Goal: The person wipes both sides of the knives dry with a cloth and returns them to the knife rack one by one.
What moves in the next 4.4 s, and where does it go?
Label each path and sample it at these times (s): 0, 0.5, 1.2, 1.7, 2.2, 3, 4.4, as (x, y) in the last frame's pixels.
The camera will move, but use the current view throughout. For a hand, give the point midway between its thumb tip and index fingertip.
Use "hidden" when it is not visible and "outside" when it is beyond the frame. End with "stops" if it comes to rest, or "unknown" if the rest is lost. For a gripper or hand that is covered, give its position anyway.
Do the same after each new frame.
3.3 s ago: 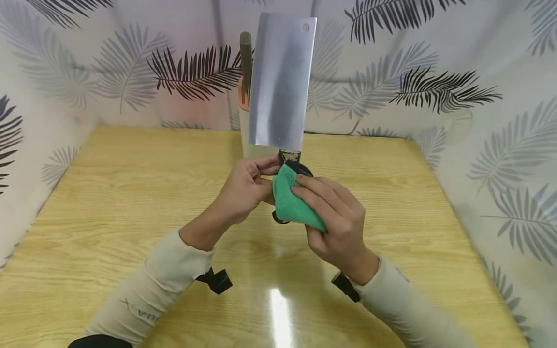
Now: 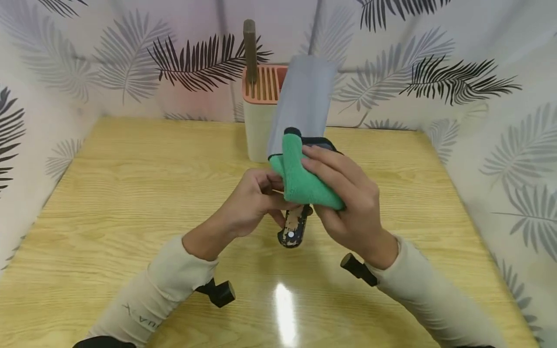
steel cleaver with mottled handle: (301, 114) (288, 115) (279, 93) (267, 94) (261, 92) (256, 88) hidden
green cloth with black trim: (301, 178) (322, 252) (346, 217) stops
left hand: (300, 192) (301, 170) (292, 148) (276, 126) (265, 116) (257, 99) unknown
right hand: (305, 172) (315, 236) (304, 121) (291, 112) stops

